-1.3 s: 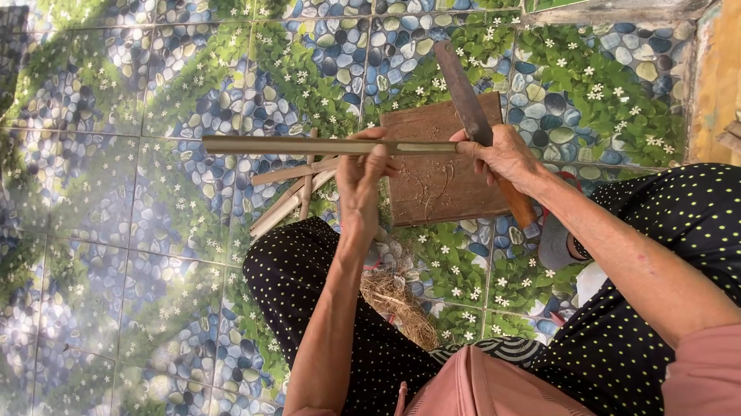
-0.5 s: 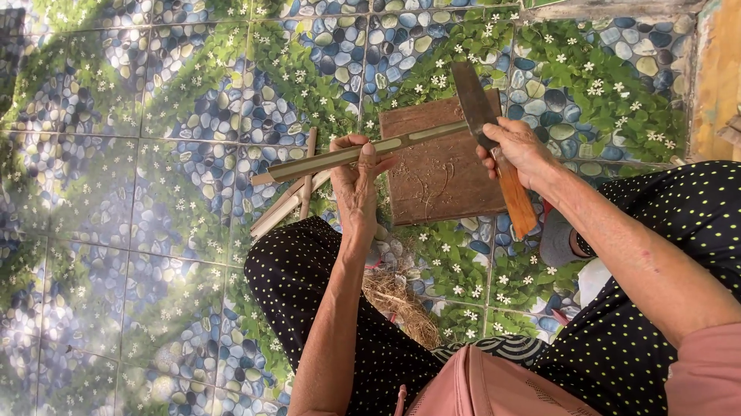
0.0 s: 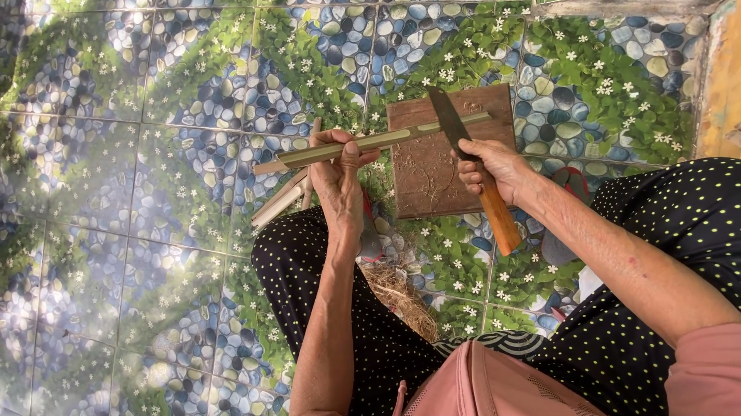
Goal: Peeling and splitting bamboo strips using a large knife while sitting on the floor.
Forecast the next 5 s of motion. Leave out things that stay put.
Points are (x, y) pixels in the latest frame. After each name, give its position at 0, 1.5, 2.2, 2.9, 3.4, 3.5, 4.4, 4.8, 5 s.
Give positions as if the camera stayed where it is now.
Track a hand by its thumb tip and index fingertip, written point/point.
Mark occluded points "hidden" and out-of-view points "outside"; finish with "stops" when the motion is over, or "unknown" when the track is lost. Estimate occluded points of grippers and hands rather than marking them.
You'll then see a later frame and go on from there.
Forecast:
long bamboo strip: (388, 139) (395, 138) (394, 137) (394, 137) (395, 138) (395, 137) (399, 139) stops
large knife with orange wooden handle: (472, 168) (457, 172) (465, 166) (460, 173) (459, 177) (467, 170) stops
left hand: (346, 140)/(348, 137) (358, 143)/(361, 143) (360, 143)/(366, 143) (359, 143)/(364, 142) (359, 143)/(362, 141) (358, 143)/(362, 142) (365, 142)/(371, 144) stops
right hand: (458, 141)/(464, 149) (444, 148)/(443, 159) (451, 139)/(449, 147) (443, 147)/(442, 156) (441, 152)/(444, 165) (452, 144)/(454, 155) (447, 150)/(448, 162) (452, 145)/(452, 155) (452, 147)/(451, 157)

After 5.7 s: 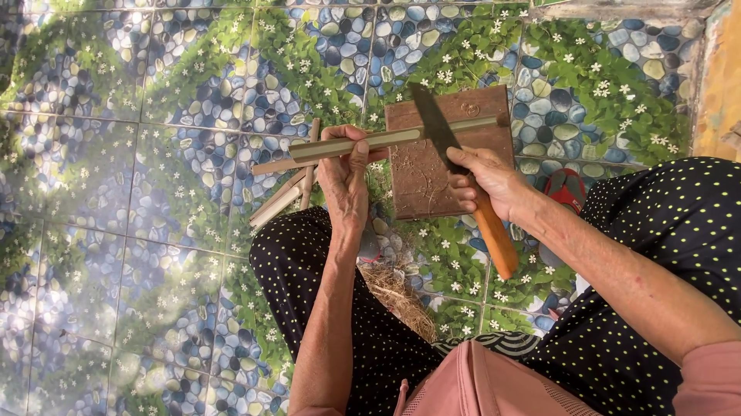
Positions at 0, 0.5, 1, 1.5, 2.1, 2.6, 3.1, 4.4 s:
long bamboo strip: (396, 136) (392, 137) (392, 139) (406, 145) (407, 143) (407, 143) (400, 150) (435, 132)
large knife with orange wooden handle: (463, 178) (461, 180) (465, 161) (442, 164) (452, 169) (485, 156) (510, 143) (487, 120)
left hand: (358, 141)/(363, 139) (361, 137)/(359, 136) (363, 140)/(359, 141) (383, 145)/(379, 146) (381, 144)/(378, 144) (380, 142)/(377, 144) (411, 148)/(406, 150) (430, 154)/(433, 128)
right hand: (446, 151)/(450, 164) (446, 154)/(449, 166) (457, 159)/(454, 162) (457, 183)/(446, 168) (470, 186)/(457, 173) (495, 183)/(488, 168) (499, 126)/(488, 131) (487, 115)/(489, 148)

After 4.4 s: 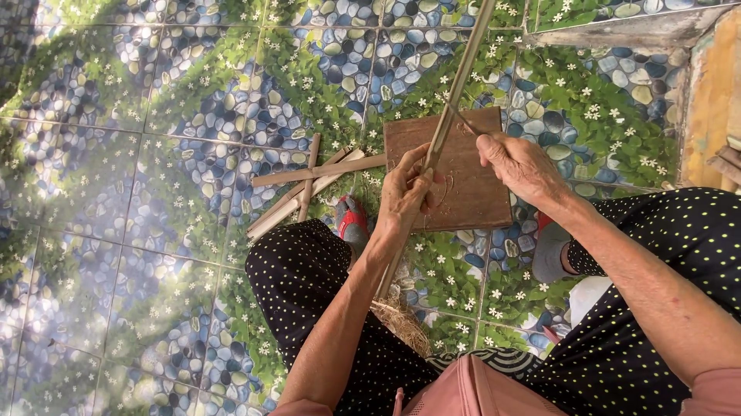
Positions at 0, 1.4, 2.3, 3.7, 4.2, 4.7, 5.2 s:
long bamboo strip: (434, 150) (440, 144) (429, 153) (417, 151) (431, 141) (431, 140) (429, 146)
large knife with orange wooden handle: (484, 140) (489, 182) (504, 174) (562, 129) (486, 189) (514, 162) (511, 169)
left hand: (429, 171)/(432, 146) (427, 163)/(426, 159) (416, 170)/(418, 164) (408, 163)/(411, 159) (420, 162)/(420, 150) stops
right hand: (484, 136)/(486, 167) (469, 161)/(452, 135) (483, 148)/(469, 128) (549, 101)/(533, 77) (467, 167)/(451, 136) (497, 140)/(482, 106) (493, 142)/(479, 114)

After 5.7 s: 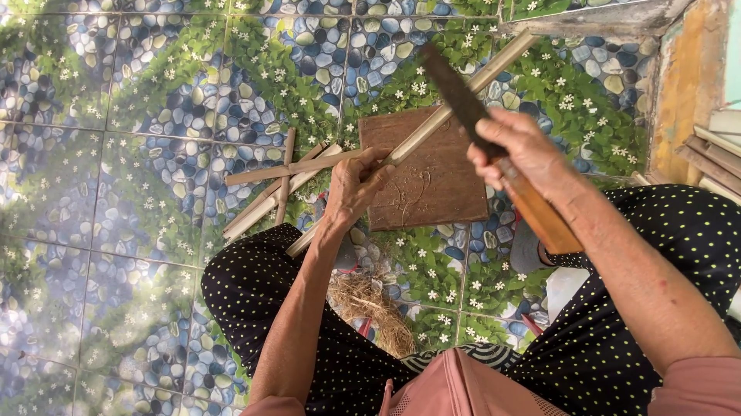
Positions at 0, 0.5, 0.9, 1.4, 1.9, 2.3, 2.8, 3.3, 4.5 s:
long bamboo strip: (410, 143) (410, 146) (412, 145) (410, 143) (383, 128) (416, 120) (428, 126) (415, 128) (378, 126)
large knife with orange wooden handle: (498, 155) (514, 149) (515, 152) (510, 155) (606, 106) (539, 133) (517, 159) (466, 183) (536, 121)
left hand: (393, 169)/(393, 155) (394, 170)/(397, 156) (395, 173)/(396, 158) (387, 173)/(388, 158) (360, 160)/(362, 158) (398, 153)/(396, 140) (412, 148)/(414, 122) (407, 145)/(408, 125) (361, 140)/(370, 126)
right hand: (479, 127)/(466, 128) (495, 119)/(487, 125) (499, 122)/(489, 129) (490, 131)/(481, 140) (606, 67)/(592, 68) (531, 101)/(515, 88) (502, 129)/(491, 91) (445, 159)/(433, 125) (533, 93)/(523, 67)

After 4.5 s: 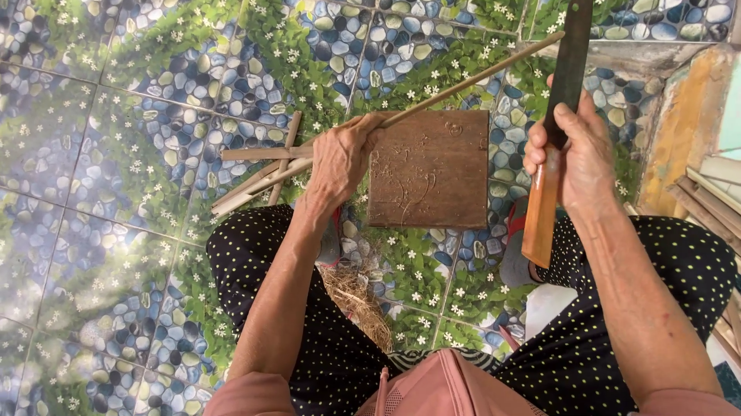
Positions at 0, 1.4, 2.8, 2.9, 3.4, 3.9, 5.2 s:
long bamboo strip: (399, 117) (404, 128) (435, 127) (438, 132) (435, 130) (434, 127) (422, 138)
large knife with orange wooden handle: (556, 134) (546, 145) (475, 195) (466, 205) (505, 171) (480, 195) (530, 158)
left hand: (381, 127)/(391, 115) (391, 137)/(397, 129) (410, 144)/(418, 138) (411, 146)/(419, 141) (408, 147)/(420, 135) (405, 147)/(418, 131) (405, 165)/(410, 137)
right hand: (558, 107)/(551, 80) (539, 106)/(533, 77) (464, 166)/(454, 131) (451, 177)/(442, 140) (495, 137)/(483, 100) (465, 166)/(446, 139) (523, 127)/(508, 99)

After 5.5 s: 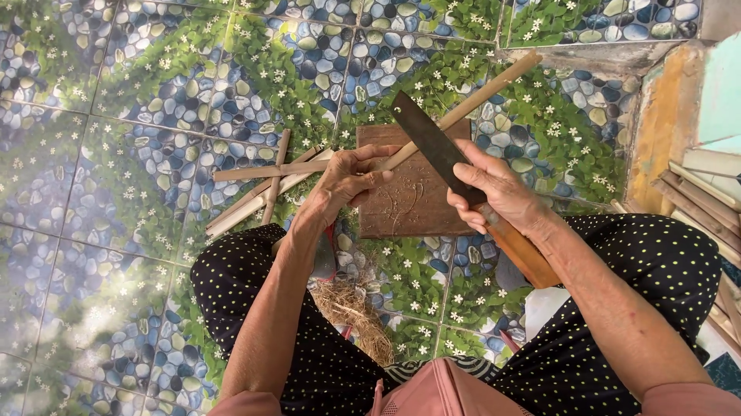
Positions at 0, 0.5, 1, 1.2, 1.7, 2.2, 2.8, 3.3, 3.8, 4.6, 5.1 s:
large knife with orange wooden handle: (474, 195) (512, 169) (497, 170) (456, 205) (521, 152) (537, 145) (491, 172) (527, 148) (540, 144) (462, 190) (485, 173)
left hand: (392, 178)/(395, 150) (389, 179)/(394, 152) (394, 168)/(392, 155) (403, 172)/(399, 161) (386, 168)/(390, 160) (393, 170)/(393, 153) (398, 164)/(391, 147) (379, 162)/(377, 145) (380, 164)/(377, 149) (387, 163)/(388, 155) (389, 162)/(389, 148)
right hand: (459, 167)/(444, 140) (502, 134)/(486, 117) (487, 137)/(472, 120) (441, 179)/(427, 158) (514, 120)/(502, 102) (529, 113)/(529, 80) (477, 144)/(463, 120) (520, 114)/(514, 92) (534, 107)/(530, 93) (449, 161)/(444, 137) (470, 145)/(456, 121)

